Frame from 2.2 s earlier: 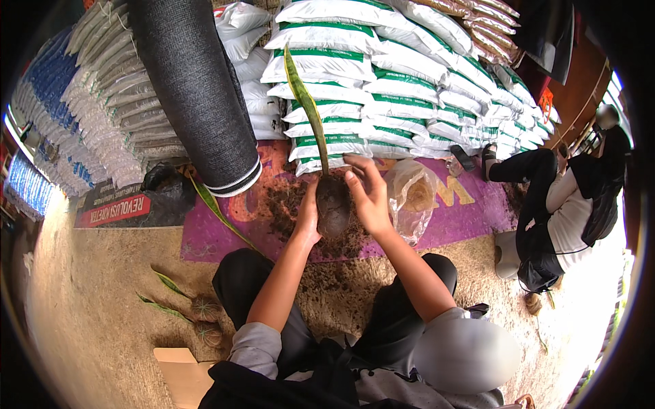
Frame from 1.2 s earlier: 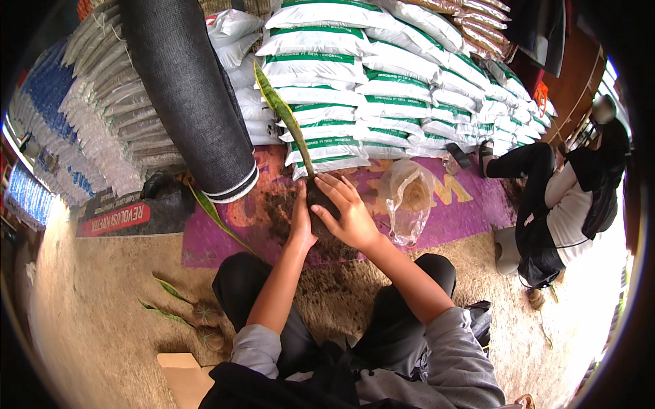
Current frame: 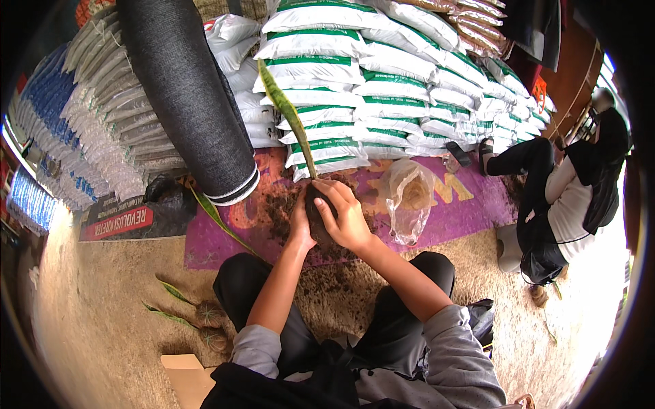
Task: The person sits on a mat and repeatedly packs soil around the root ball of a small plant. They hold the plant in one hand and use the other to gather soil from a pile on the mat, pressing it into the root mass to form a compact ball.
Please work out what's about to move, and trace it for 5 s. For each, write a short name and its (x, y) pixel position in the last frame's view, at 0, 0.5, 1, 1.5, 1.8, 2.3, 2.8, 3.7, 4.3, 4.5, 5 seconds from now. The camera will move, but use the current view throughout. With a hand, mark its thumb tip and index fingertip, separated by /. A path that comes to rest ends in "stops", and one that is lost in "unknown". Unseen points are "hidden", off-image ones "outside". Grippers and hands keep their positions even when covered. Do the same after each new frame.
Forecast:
snake plant with soil root ball: (320, 207) (320, 202) (323, 207) (320, 206) (317, 205) (325, 188) (319, 204) (308, 217) (313, 231) (316, 229) (311, 225)
left hand: (300, 187)/(321, 183) (302, 188)/(319, 183) (306, 185)/(322, 186) (299, 184)/(321, 179) (297, 185)/(315, 177) (292, 185)/(308, 176) (300, 188)/(313, 185) (279, 198)/(304, 186) (297, 209)/(313, 201) (299, 208)/(317, 201) (292, 202)/(310, 187)
right hand: (318, 202)/(317, 184) (312, 210)/(313, 185) (344, 170)/(338, 160) (320, 203)/(319, 174) (316, 203)/(318, 173) (314, 199)/(333, 165) (308, 219)/(320, 180) (322, 201)/(324, 182) (311, 213)/(310, 188) (315, 210)/(316, 185) (317, 213)/(311, 192)

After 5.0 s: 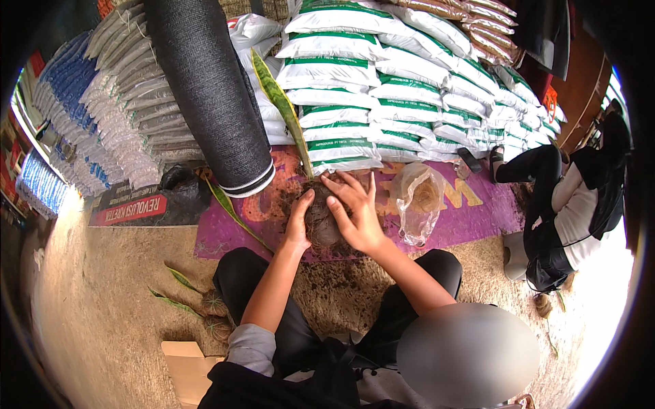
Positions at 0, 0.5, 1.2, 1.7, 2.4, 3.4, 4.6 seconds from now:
snake plant with soil root ball: (323, 213) (322, 210) (321, 201) (325, 194) (324, 199) (326, 203) (330, 192)
left hand: (307, 190)/(324, 178) (310, 184)/(332, 179) (302, 181)/(324, 175) (293, 186)/(314, 175) (298, 186)/(326, 179) (301, 192)/(324, 186) (298, 183)/(316, 172)
right hand: (331, 200)/(325, 180) (328, 206)/(327, 178) (325, 207)/(335, 170) (321, 205)/(339, 173) (316, 211)/(329, 176) (313, 224)/(317, 191) (327, 197)/(338, 170)

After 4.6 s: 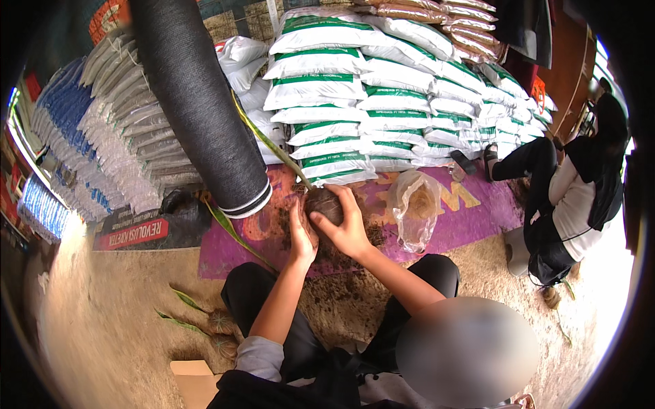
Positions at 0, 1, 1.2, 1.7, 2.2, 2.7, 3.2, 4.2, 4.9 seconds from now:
snake plant with soil root ball: (322, 208) (318, 215) (319, 209) (317, 215) (315, 218) (318, 220) (320, 213) (315, 214) (322, 214)
right hand: (319, 212)/(329, 185) (313, 223)/(317, 194) (318, 212)/(325, 185) (317, 218)/(322, 192) (327, 213)/(324, 190) (323, 219)/(321, 193) (315, 218)/(325, 187) (304, 228)/(323, 187) (322, 206)/(325, 184)

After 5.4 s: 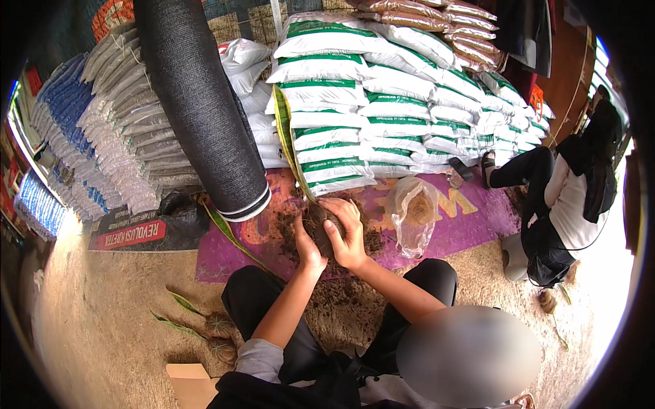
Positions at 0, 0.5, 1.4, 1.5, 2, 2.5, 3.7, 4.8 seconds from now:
snake plant with soil root ball: (321, 227) (324, 226) (323, 225) (323, 225) (320, 224) (312, 227) (292, 229) (278, 254)
left hand: (298, 214)/(318, 203) (302, 211)/(320, 203) (302, 209)/(324, 203) (303, 209)/(324, 204) (299, 208)/(322, 200) (295, 210)/(316, 202) (267, 213)/(291, 205) (259, 243)/(277, 235)
right hand: (325, 225)/(324, 204) (326, 227)/(324, 201) (312, 236)/(324, 199) (312, 236)/(324, 199) (308, 241)/(321, 200) (314, 232)/(312, 202) (369, 216)/(370, 208) (312, 259)/(305, 251)

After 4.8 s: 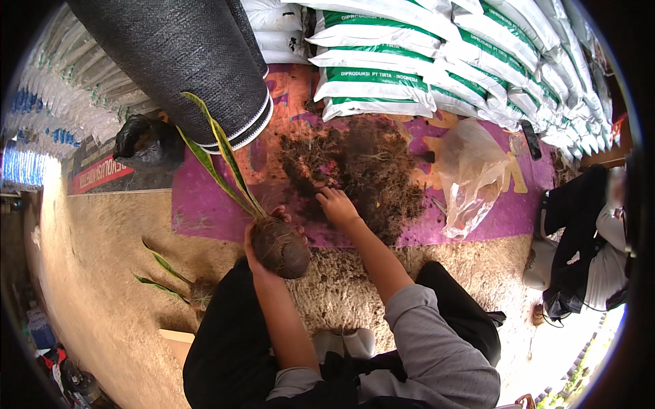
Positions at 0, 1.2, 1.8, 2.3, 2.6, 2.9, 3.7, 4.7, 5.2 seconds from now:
snake plant with soil root ball: (278, 244) (301, 238) (313, 230) (321, 237) (315, 240) (317, 239) (325, 236) (411, 244) (418, 284)
left hand: (247, 226)/(277, 208) (275, 213)/(306, 203) (286, 209)/(319, 198) (293, 212)/(326, 203) (286, 217)/(319, 206) (290, 217)/(320, 205) (299, 215)/(329, 203) (373, 209)/(419, 192) (381, 238)/(419, 216)
right hand: (325, 207)/(316, 194) (375, 173)/(369, 155) (408, 124)/(406, 117) (381, 188)/(390, 161) (407, 160)/(418, 150) (413, 150)/(420, 145) (383, 172)/(389, 161) (476, 247)/(485, 208) (439, 294)/(451, 261)

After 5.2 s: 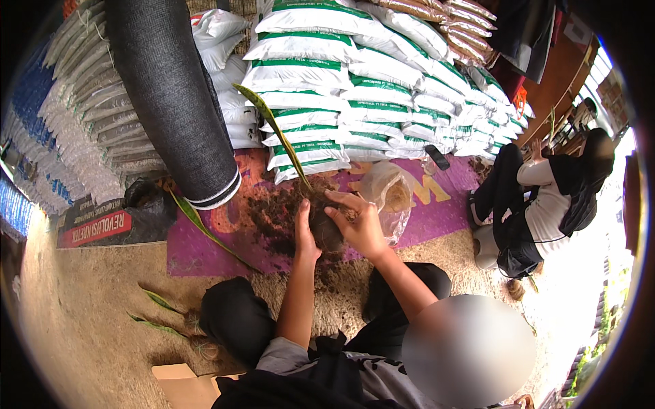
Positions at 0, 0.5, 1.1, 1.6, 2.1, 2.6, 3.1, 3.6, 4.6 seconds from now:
snake plant with soil root ball: (326, 220) (318, 228) (317, 231) (327, 219) (324, 225) (327, 233) (330, 231) stops
left hand: (301, 201)/(321, 194) (302, 209)/(315, 207) (290, 211)/(310, 208) (296, 207)/(313, 201) (300, 212)/(316, 205) (304, 212)/(323, 211) (318, 215)/(328, 211) (313, 215)/(327, 215) (310, 212)/(324, 206)
right hand: (332, 212)/(330, 194) (320, 223)/(321, 203) (312, 234)/(326, 207) (320, 226)/(338, 198) (318, 231)/(341, 199) (320, 237)/(330, 211) (326, 235)/(331, 209) (332, 232)/(335, 207) (332, 229)/(344, 203)

